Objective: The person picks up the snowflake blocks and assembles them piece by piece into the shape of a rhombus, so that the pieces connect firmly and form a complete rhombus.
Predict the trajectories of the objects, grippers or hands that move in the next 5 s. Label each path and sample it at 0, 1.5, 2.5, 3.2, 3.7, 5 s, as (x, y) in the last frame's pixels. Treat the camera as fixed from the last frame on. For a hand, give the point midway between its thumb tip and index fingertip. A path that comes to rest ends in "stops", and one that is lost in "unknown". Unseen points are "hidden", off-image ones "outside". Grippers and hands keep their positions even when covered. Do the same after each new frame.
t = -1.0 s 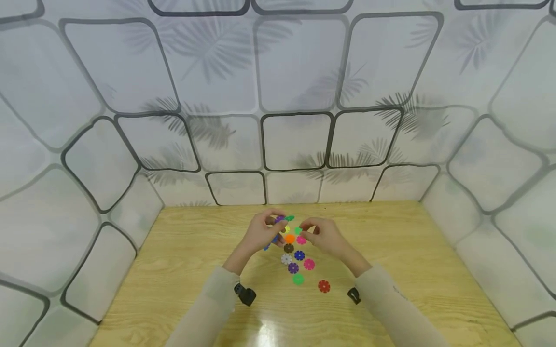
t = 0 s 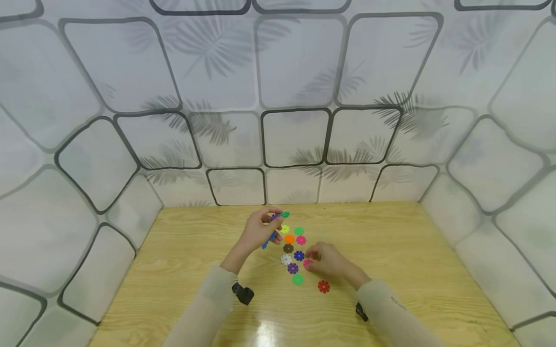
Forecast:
pink snowflake block: (308, 263) (304, 227) (300, 214) (299, 214) (299, 212) (295, 217)
left hand: (284, 216) (283, 215) (288, 214) (290, 217) (291, 215) (296, 216)
right hand: (304, 263) (303, 224) (299, 208) (299, 207) (299, 207) (299, 212)

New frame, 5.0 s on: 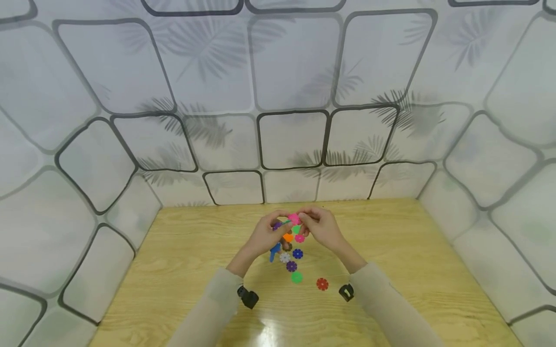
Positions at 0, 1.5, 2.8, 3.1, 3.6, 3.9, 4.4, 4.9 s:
light green snowflake block: (297, 278) (297, 278) (295, 275) (296, 270) (298, 238) (299, 227) (300, 221) (300, 217)
right hand: (297, 215) (295, 271) (296, 276) (297, 269) (300, 238) (301, 228) (301, 220) (301, 218)

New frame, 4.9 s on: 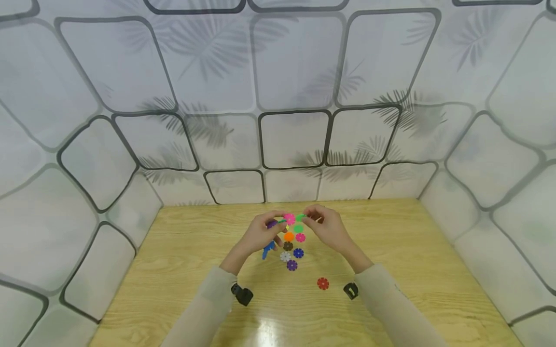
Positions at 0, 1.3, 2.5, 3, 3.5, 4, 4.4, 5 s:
light green snowflake block: (301, 217) (300, 217) (295, 222) (290, 217) stops
right hand: (302, 218) (301, 217) (295, 220) (296, 222) (296, 246) (294, 256) stops

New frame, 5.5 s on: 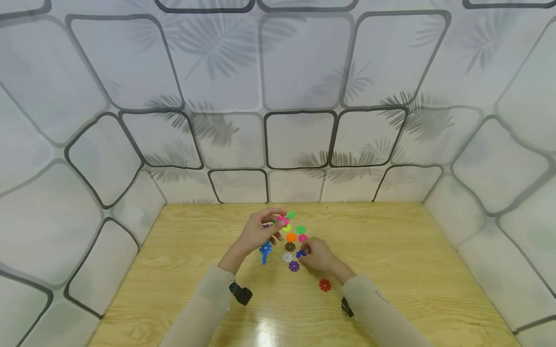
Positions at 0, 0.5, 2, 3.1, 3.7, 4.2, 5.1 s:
multicolored snowflake block assembly: (270, 236) (272, 237) (270, 236) (271, 236) (272, 236) (274, 237) (283, 252)
pink snowflake block: (283, 221) (284, 221) (283, 220) (286, 222) (288, 223) (287, 224) (290, 237)
light green snowflake block: (291, 215) (291, 215) (292, 216) (294, 218) (296, 218) (295, 219) (293, 229)
dark blue snowflake block: (301, 254) (302, 254) (306, 220) (304, 215) (303, 216) (302, 216) (297, 221)
right hand: (300, 256) (302, 251) (309, 217) (306, 212) (305, 213) (303, 214) (299, 216)

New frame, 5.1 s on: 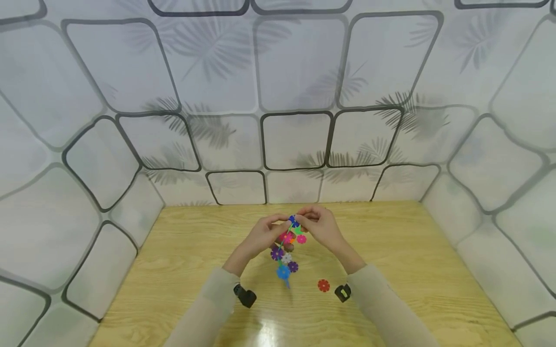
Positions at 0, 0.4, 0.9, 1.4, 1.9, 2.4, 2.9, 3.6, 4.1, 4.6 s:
pink snowflake block: (288, 238) (284, 239) (279, 235) stops
light green snowflake block: (291, 229) (288, 229) (282, 225) stops
dark blue snowflake block: (295, 222) (292, 221) (285, 217) (283, 216) (282, 214) (282, 215) (282, 214) (282, 216) stops
purple snowflake block: (293, 267) (293, 267) (293, 267) (293, 267) (293, 267) (293, 267) (292, 265) (295, 262) (295, 233) (292, 228)
left hand: (292, 221) (292, 221) (284, 217) stops
right hand: (296, 217) (296, 217) (298, 233) (295, 248) (293, 261) (291, 263) (290, 265) (294, 260) (295, 237) (292, 230)

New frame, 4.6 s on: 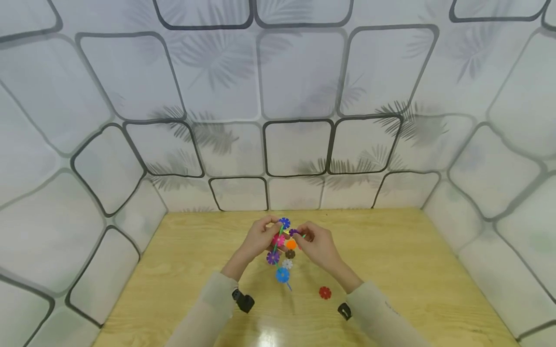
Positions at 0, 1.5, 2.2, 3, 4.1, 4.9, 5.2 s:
dark blue snowflake block: (285, 224) (288, 222) (281, 218) stops
purple snowflake block: (294, 232) (291, 229) (286, 228) stops
red snowflake block: (325, 293) (325, 293) (325, 293) (325, 293) (324, 289) (322, 290) (316, 279)
left hand: (284, 224) (287, 224) (281, 218) stops
right hand: (294, 235) (292, 232) (298, 246) (314, 281) (321, 290) (319, 288) (316, 276)

